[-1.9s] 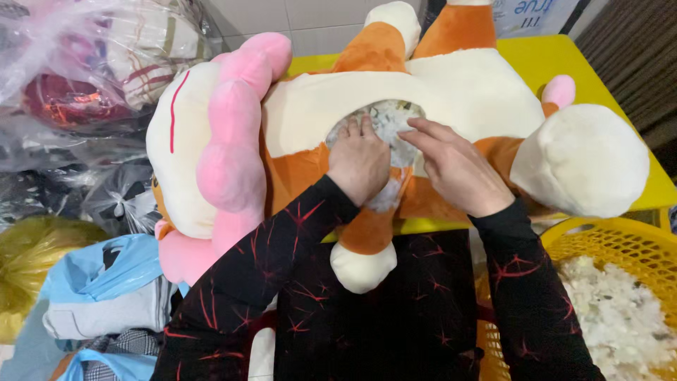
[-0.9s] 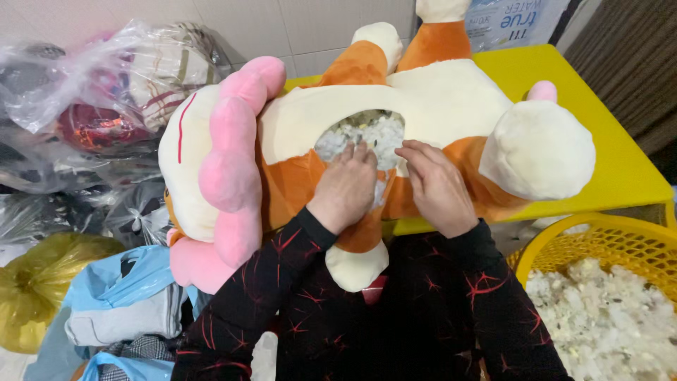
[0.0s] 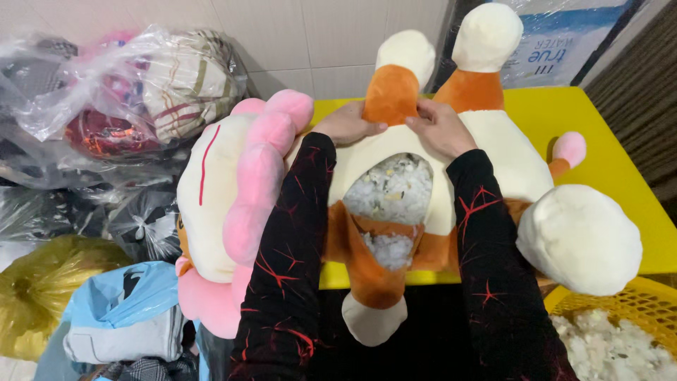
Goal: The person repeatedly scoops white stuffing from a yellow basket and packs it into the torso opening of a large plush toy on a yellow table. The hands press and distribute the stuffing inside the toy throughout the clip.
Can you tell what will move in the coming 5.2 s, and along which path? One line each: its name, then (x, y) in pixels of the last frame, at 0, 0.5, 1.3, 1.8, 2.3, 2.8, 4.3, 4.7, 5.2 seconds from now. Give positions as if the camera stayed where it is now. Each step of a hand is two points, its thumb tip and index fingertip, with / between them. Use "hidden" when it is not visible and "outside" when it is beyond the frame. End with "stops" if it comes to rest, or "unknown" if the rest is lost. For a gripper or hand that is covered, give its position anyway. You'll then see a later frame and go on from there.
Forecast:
left hand: (385, 128)/(385, 111) (389, 115)/(383, 107) (362, 117)/(351, 105) (397, 221)/(391, 206) (390, 203)/(379, 199) (402, 247)/(401, 238) (445, 241)/(432, 213) (376, 183)/(365, 151) (443, 302)/(459, 279)
right hand: (406, 122)/(400, 105) (399, 125)/(408, 100) (391, 194)/(393, 160) (416, 223)/(404, 200) (421, 213)/(417, 204) (445, 267)/(434, 223) (480, 288)/(476, 252) (422, 194)/(430, 162) outside/(499, 335)

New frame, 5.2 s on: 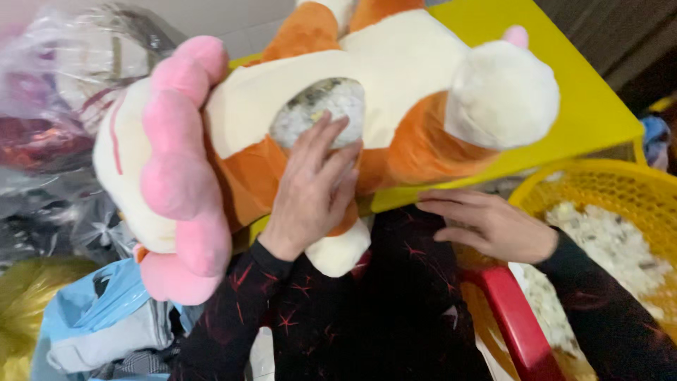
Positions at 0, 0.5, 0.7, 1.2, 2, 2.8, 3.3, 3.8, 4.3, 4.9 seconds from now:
large orange and cream plush lion with pink mane: (312, 119) (312, 119) (312, 119) (312, 119) (312, 119) (312, 119) (305, 106) (312, 107) (314, 102) (310, 108)
handful of white stuffing: hidden hidden hidden hidden (630, 254) (543, 236) (303, 106) hidden hidden hidden
left hand: (348, 175)/(354, 146) (578, 252)/(594, 237) (567, 259)/(579, 241) (557, 263)/(558, 251) (625, 260)/(630, 242) (529, 245)/(548, 210) (283, 115)/(279, 69) (278, 146)/(285, 144) (238, 117)/(241, 116) (262, 193)/(295, 136)
right hand: (443, 239)/(423, 201) (580, 261)/(586, 246) (546, 283)/(564, 259) (543, 286)/(545, 276) (635, 272)/outside (538, 268)/(566, 210) (319, 113)/(306, 75) (302, 145)/(310, 144) (288, 129)/(281, 120) (345, 190)/(307, 121)

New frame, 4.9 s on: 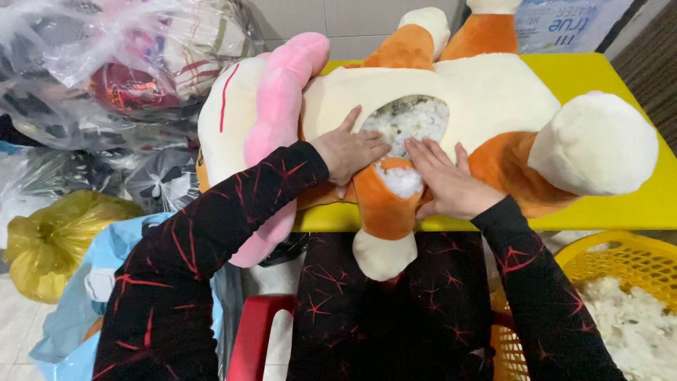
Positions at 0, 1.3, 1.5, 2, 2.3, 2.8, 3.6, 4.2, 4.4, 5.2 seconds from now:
large orange and cream plush lion with pink mane: (394, 129) (389, 132) (388, 128) (388, 131) (384, 126) (389, 126) (337, 125) stops
left hand: (338, 193)/(385, 150) (346, 195)/(356, 169) (361, 191)/(395, 147) (351, 194)/(371, 163) (335, 184)/(373, 137) (354, 178)/(370, 150) outside (603, 371)/(617, 353) (611, 370)/(616, 354) outside
right hand: (419, 215)/(405, 140) (427, 191)/(417, 130) (430, 185)/(408, 149) (430, 181)/(429, 167) (421, 172)/(400, 140) (434, 188)/(416, 152) outside (641, 340)/outside (594, 349)/(592, 332) outside

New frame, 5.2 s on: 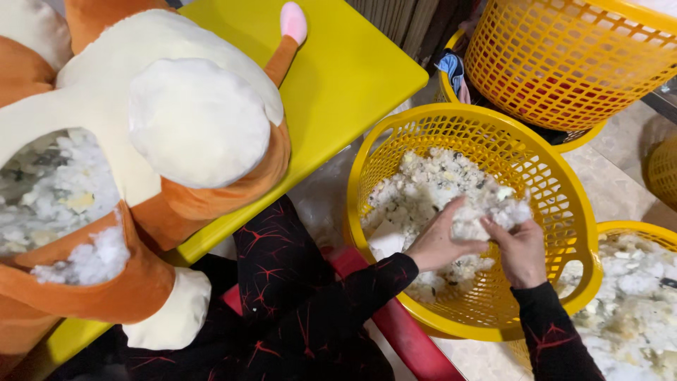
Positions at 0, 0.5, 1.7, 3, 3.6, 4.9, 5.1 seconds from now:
large orange and cream plush lion with pink mane: (95, 180) (95, 180) (161, 148) (167, 157) (164, 156) stops
handful of white stuffing: (489, 212) (470, 229) (21, 210) hidden hidden hidden hidden
left hand: (483, 244)/(458, 199) (461, 230)/(452, 214) (27, 229)/(33, 234) (27, 298)/(41, 267) (22, 301)/(19, 292) (63, 265)/(42, 280) (54, 268)/(38, 286)
right hand: (487, 222)/(491, 211) (487, 242)/(508, 210) (30, 237)/outside (150, 223)/(142, 232) (148, 235)/(121, 219) (103, 235)/(159, 207) (103, 236)/(155, 211)

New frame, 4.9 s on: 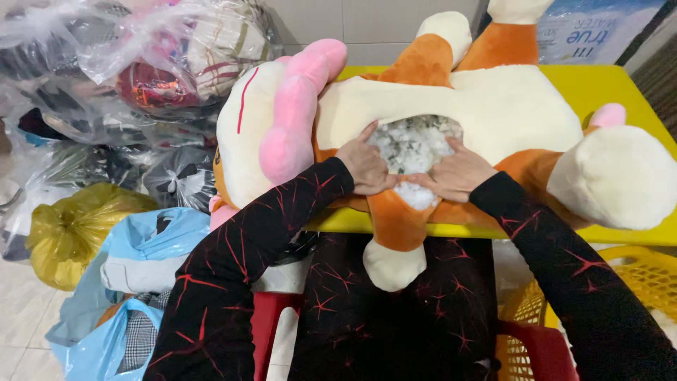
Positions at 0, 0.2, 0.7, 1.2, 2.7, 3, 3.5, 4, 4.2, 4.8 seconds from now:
large orange and cream plush lion with pink mane: (407, 145) (411, 149) (397, 147) (365, 137) (365, 137) (365, 137) (365, 137) (402, 149) (409, 149) (406, 143)
handful of white stuffing: hidden hidden hidden hidden outside outside (613, 317) (423, 140) (426, 135) hidden
left hand: (390, 181)/(361, 179) (394, 180)/(364, 182) (435, 180)/(430, 160) (598, 304)/(617, 281) outside outside (590, 309)/(614, 287) (395, 156)/(410, 130) (394, 167)/(410, 123) (373, 179)/(399, 148)
right hand: (419, 180)/(453, 186) (424, 181)/(451, 187) (491, 241)/(482, 205) outside outside outside (615, 344)/(619, 329) (439, 150)/(438, 122) (457, 159)/(457, 125) (419, 199)/(413, 159)

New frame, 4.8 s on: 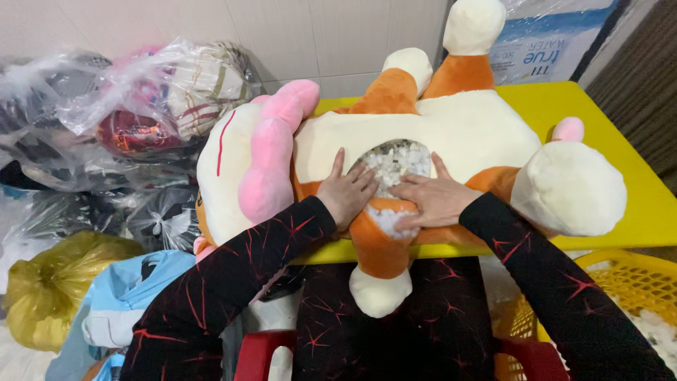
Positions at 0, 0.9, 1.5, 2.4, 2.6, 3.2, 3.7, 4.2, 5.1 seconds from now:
left hand: (355, 212)/(378, 180) (347, 242)/(384, 171) (351, 215)/(369, 191) (376, 177)/(371, 171) (385, 198)/(386, 177) (432, 216)/(401, 181) (416, 214)/(380, 214) (410, 193)/(389, 200) (398, 257)/(397, 231)
right hand: (402, 230)/(393, 190) (414, 214)/(390, 164) (425, 230)/(400, 191) (412, 188)/(414, 178) (435, 190)/(418, 173) (423, 157)/(407, 142) (411, 183)/(419, 188) (417, 189)/(419, 196) (414, 246)/(410, 226)

